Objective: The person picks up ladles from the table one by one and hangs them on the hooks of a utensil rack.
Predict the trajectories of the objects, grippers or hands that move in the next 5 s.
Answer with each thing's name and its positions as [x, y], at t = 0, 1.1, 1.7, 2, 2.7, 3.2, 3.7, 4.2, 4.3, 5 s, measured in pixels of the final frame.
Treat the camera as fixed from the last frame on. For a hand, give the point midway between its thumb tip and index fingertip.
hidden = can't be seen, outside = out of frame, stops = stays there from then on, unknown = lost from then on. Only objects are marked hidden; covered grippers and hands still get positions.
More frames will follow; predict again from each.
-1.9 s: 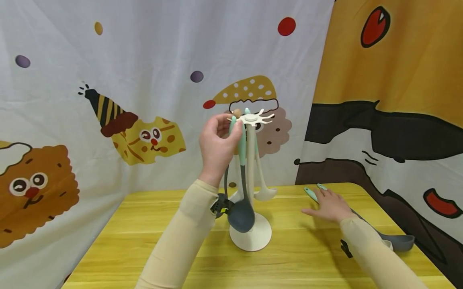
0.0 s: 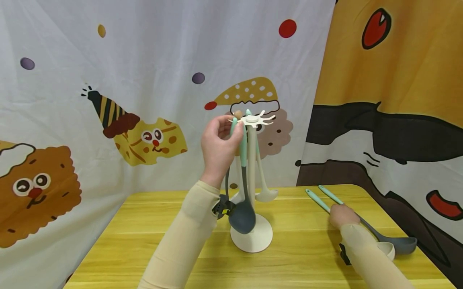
white ladle with mint handle: [341, 216] hidden [325, 208] [319, 202] [314, 192] [311, 181] [308, 172] [303, 167] [302, 165] [298, 158]

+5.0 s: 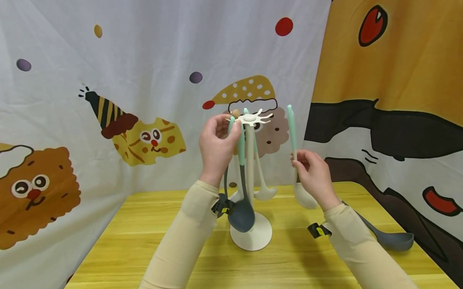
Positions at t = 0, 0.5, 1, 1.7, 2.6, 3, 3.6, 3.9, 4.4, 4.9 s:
white ladle with mint handle: [296, 157] [288, 158] [283, 160] [275, 164] [270, 167] stops
right hand: [295, 159] [287, 161] [283, 162] [274, 167] [273, 168] [275, 169] [281, 177] [285, 182] [289, 188] [296, 195]

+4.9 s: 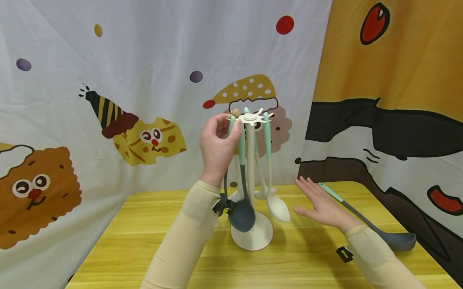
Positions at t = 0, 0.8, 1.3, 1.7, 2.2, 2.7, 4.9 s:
dark grey ladle with mint handle: [363, 218] [363, 218] [363, 218] [363, 218] [363, 218] [363, 218] [353, 216]
right hand: [297, 195] [310, 199] [320, 199] [327, 200] [336, 202] [344, 207] [356, 217]

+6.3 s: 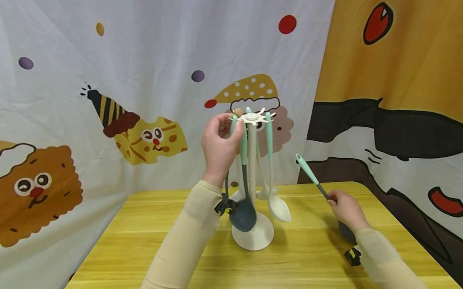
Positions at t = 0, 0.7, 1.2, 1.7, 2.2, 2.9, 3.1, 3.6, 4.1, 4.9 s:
dark grey ladle with mint handle: [328, 197] [322, 183] [315, 176] [309, 173] [302, 171] [291, 174] [289, 174] [284, 176] [281, 178] [276, 179]
right hand: [331, 201] [325, 187] [318, 183] [312, 180] [304, 180] [294, 182] [292, 183] [288, 185] [284, 188] [277, 190]

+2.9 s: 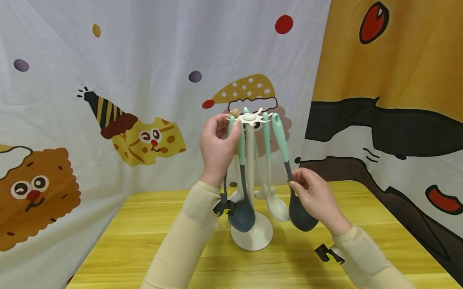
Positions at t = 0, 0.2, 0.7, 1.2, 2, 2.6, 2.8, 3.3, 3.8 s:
dark grey ladle with mint handle: [289, 173] [287, 174] [282, 176] [279, 177] [275, 178] [270, 179] [269, 178] stops
right hand: [292, 182] [290, 183] [286, 185] [282, 187] [276, 190] [272, 193] [271, 192] [277, 191] unknown

